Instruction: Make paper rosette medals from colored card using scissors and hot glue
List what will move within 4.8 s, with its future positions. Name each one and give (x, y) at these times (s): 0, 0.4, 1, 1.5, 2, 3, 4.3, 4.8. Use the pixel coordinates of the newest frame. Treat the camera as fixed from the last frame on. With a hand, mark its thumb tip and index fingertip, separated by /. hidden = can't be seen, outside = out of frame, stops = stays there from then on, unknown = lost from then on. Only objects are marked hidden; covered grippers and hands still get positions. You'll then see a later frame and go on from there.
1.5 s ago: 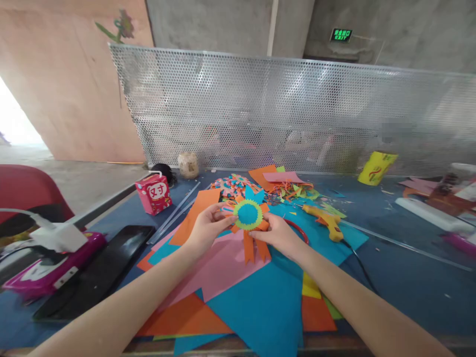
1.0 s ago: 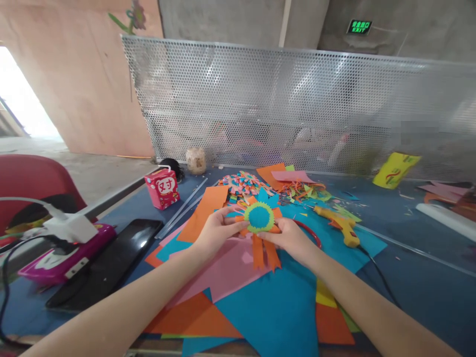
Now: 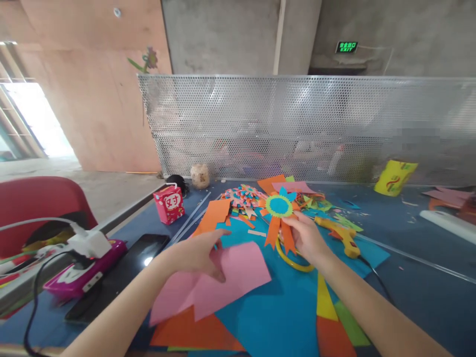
orange, green and blue paper rosette: (279, 208) (242, 249) stops
large pink card sheet: (216, 279) (198, 243) (221, 206) (209, 199) (217, 206) (223, 210) stops
yellow and red handled scissors: (286, 253) (286, 253) (284, 239) (283, 225) (266, 238) (269, 242) stops
left hand: (224, 282)/(231, 233) (197, 229)/(207, 205) (221, 205)/(219, 201) (207, 201)/(203, 197) (211, 202)/(209, 196) (217, 208)/(215, 201) stops
right hand: (280, 217)/(280, 215) (267, 230)/(265, 233) (295, 253)/(291, 241) (271, 230)/(281, 230) (264, 249)/(268, 248) (262, 245)/(266, 245) (259, 245)/(271, 249) (261, 245)/(269, 251)

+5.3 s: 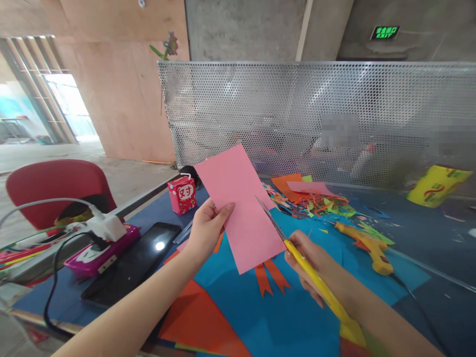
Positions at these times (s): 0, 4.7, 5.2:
large pink card sheet: (239, 207) (273, 264) (226, 227)
yellow and red handled scissors: (295, 252) hidden (303, 238)
left hand: (234, 203)/(233, 197) (266, 243)/(265, 234) (222, 223)/(219, 220)

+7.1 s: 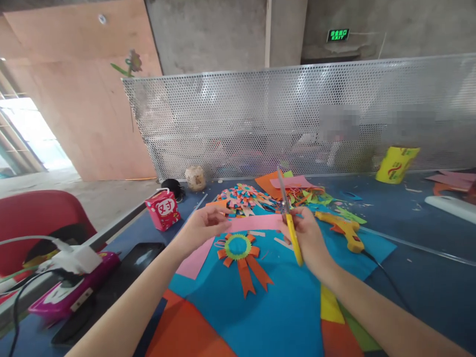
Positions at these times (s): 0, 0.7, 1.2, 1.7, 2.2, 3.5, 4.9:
yellow and red handled scissors: (290, 224) (288, 224) (279, 239) (276, 242) (277, 244) (276, 247) (277, 249)
narrow pink card strip: (253, 223) (263, 266) (214, 201) (204, 196) (207, 198) (207, 197) (215, 204)
left hand: (232, 224)/(232, 214) (265, 275)/(261, 288) (226, 211)/(227, 218) (218, 206)/(221, 211) (221, 208)/(222, 214) (220, 209)/(222, 213) (228, 213)/(229, 220)
right hand: (273, 222)/(289, 216) (265, 227)/(283, 219) (266, 244)/(275, 235) (262, 250)/(270, 243) (263, 254)/(273, 245) (259, 255)/(276, 247) (261, 253)/(277, 248)

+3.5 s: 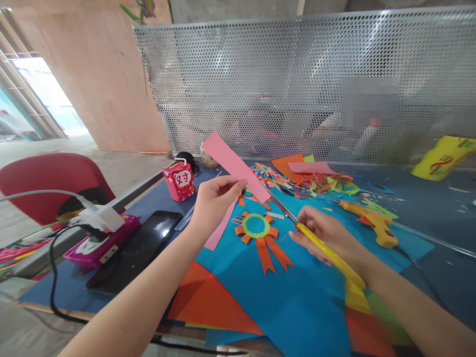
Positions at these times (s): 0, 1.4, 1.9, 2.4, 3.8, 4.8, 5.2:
narrow pink card strip: (236, 167) (243, 175) (248, 179) (252, 183) (257, 189) (264, 198) (267, 201)
left hand: (247, 182)/(247, 188) (255, 188)/(253, 196) (258, 191)/(253, 207) (262, 198)/(259, 206) (257, 189)/(253, 205) (269, 200)/(261, 218) (274, 205)/(262, 225)

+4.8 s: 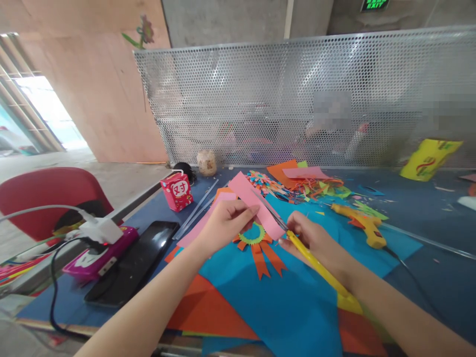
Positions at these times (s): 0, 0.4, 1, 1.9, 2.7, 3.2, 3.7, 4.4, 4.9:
narrow pink card strip: (256, 205) (259, 208) (263, 217) (264, 216) (222, 177) (222, 178) (227, 181) stops
left hand: (260, 207)/(254, 225) (265, 212)/(254, 231) (272, 222)/(262, 243) (276, 230)/(262, 248) (229, 185)/(227, 189) (229, 185)/(228, 188) (233, 188)/(233, 191) stops

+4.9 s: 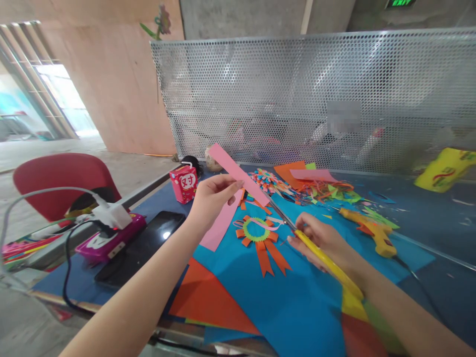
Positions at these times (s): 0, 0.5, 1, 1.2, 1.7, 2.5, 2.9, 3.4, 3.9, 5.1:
narrow pink card strip: (239, 175) (240, 176) (241, 176) (243, 178) (245, 182) (249, 183) (252, 185) (256, 189) (256, 189) (260, 195)
left hand: (244, 183)/(244, 185) (245, 184)/(245, 186) (245, 184)/(243, 186) (247, 186)/(245, 188) (250, 188)/(247, 190) (256, 192)/(251, 191) (259, 195)/(253, 195) (261, 196)/(252, 185) (262, 197)/(249, 182) (264, 201)/(252, 183)

